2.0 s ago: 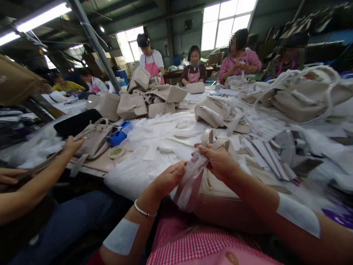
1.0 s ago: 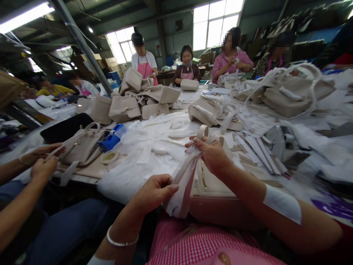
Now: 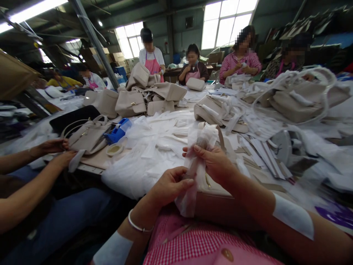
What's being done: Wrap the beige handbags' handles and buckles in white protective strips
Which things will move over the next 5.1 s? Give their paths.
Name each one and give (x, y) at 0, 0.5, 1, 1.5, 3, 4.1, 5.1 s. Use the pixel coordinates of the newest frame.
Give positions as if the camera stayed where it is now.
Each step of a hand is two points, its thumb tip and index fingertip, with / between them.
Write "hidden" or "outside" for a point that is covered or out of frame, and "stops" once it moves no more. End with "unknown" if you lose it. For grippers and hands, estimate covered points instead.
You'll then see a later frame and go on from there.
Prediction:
white protective sleeve: (195, 162) (200, 160) (196, 158) (205, 149) (203, 149) (202, 153) (197, 147)
left hand: (194, 182)/(196, 178) (188, 192)/(195, 190) (195, 170)/(195, 181) (189, 178)/(195, 178) (189, 176)/(192, 185) (196, 169)/(196, 174) (192, 161)/(195, 163)
right hand: (194, 145)/(189, 148) (201, 135)/(200, 137) (192, 153)/(190, 157) (201, 138)/(199, 140) (194, 147)/(191, 149) (191, 155)/(189, 156) (203, 146)/(194, 144)

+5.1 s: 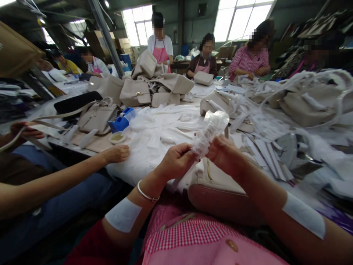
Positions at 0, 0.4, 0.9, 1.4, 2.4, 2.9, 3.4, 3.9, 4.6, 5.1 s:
white protective sleeve: (205, 140) (215, 137) (208, 140) (217, 132) (217, 134) (219, 133) (217, 134) (213, 138) (218, 137) (215, 139)
left hand: (199, 153)/(201, 156) (196, 167)/(200, 164) (201, 153)/(200, 158) (193, 163)/(190, 158) (197, 172)/(195, 163) (193, 167)/(190, 174) (199, 165)/(196, 172) (207, 153)/(199, 163) (190, 170)/(192, 175) (201, 154)/(197, 164)
right hand: (213, 138)/(203, 136) (209, 133)/(208, 133) (196, 144)/(196, 143) (211, 127)/(213, 127) (210, 129)/(212, 129) (213, 125)/(216, 125) (213, 129)/(214, 128) (201, 142)/(203, 139) (216, 131)/(218, 128) (206, 141)/(207, 137)

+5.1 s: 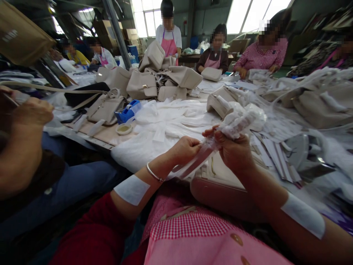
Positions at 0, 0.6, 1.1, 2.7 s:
white protective sleeve: (222, 132) (220, 134) (218, 134) outside
left hand: (206, 147)/(201, 157) (203, 146)/(195, 156) (203, 145)/(194, 153) unknown
right hand: (213, 134)/(214, 130) (212, 133)/(213, 130) (215, 130)/(216, 127) (239, 124)/(234, 127)

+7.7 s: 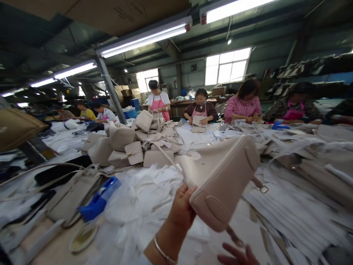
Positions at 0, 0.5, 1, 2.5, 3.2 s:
beige handbag with gold zipper: (218, 177) outside outside outside hidden
left hand: (196, 187)/(203, 183) outside outside outside outside

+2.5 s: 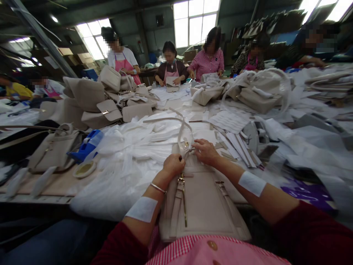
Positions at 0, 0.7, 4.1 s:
left hand: (183, 159)/(183, 162) (186, 191)/(186, 194) outside
right hand: (196, 150)/(192, 146) (180, 193)/(181, 192) outside

